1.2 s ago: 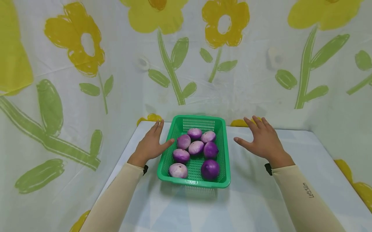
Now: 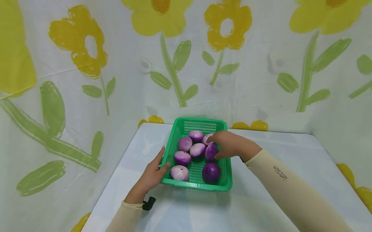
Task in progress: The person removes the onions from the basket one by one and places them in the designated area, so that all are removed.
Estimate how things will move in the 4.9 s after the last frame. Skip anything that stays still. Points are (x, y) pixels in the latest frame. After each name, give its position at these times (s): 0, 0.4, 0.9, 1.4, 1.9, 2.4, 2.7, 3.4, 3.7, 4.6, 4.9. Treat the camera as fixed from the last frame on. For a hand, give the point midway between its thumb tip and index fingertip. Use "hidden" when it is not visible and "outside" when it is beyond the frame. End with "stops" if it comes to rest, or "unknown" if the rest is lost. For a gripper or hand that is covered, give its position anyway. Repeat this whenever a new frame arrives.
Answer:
purple onion: (212, 152) (212, 152) (212, 152) (212, 152) (210, 155) (207, 155) (204, 153) (214, 137) (229, 132) (236, 145) (234, 146)
right hand: (210, 153) (207, 155) (207, 156) (208, 157) (209, 159) (204, 160) (200, 155) (212, 135) (228, 130) (235, 143) (233, 145)

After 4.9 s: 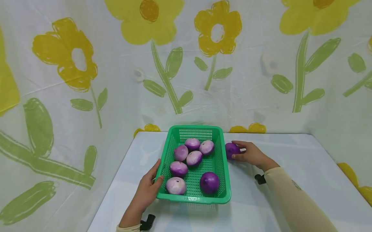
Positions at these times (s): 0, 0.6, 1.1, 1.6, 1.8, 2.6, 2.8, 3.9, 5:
right hand: (231, 149) (233, 149) (233, 148) (233, 148) (234, 148) (236, 149) (238, 149) (236, 156) (193, 176)

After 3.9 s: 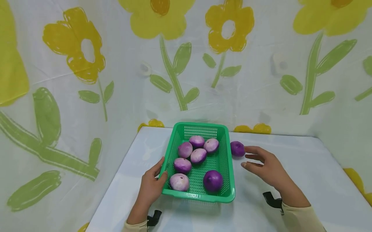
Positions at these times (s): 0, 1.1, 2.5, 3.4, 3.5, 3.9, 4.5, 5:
purple onion: (213, 181) (213, 181) (212, 183) (206, 180) (205, 179) (208, 176) (221, 164) (236, 157)
right hand: (241, 156) (198, 174) (205, 189) (202, 185) (202, 184) (206, 178) (220, 165) (236, 157)

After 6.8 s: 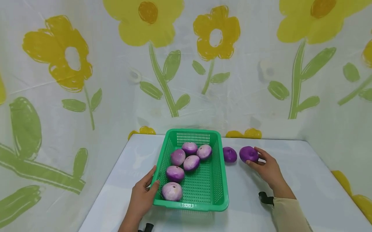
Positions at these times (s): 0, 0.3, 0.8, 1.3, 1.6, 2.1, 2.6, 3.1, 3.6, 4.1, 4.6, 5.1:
right hand: (250, 155) (251, 155) (250, 156) (248, 157) (248, 157) (248, 156) (248, 156) (251, 157) (254, 157) (235, 152) (201, 155) (177, 165)

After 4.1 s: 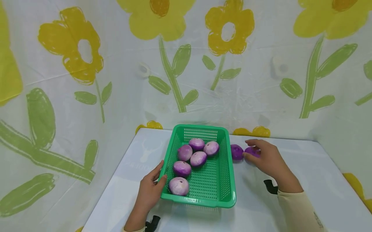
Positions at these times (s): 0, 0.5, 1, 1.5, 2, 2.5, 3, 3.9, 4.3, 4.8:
purple onion with a pale end: (182, 169) (182, 169) (182, 169) (182, 169) (182, 169) (184, 169) (184, 168) (188, 167) (189, 168) (196, 167)
right hand: (243, 150) (209, 152) (184, 161) (178, 168) (180, 176) (181, 175) (182, 173) (185, 170) (187, 171) (193, 167)

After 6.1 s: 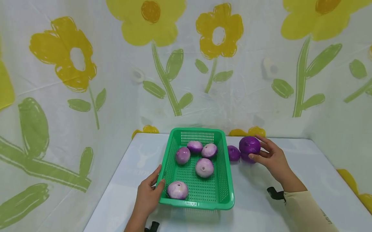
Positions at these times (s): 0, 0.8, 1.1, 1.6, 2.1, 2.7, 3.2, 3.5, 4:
purple onion with a pale end: (249, 147) (270, 150) (273, 152) (271, 156) (269, 158) stops
right hand: (252, 145) (274, 149) (276, 151) (274, 155) (272, 158) stops

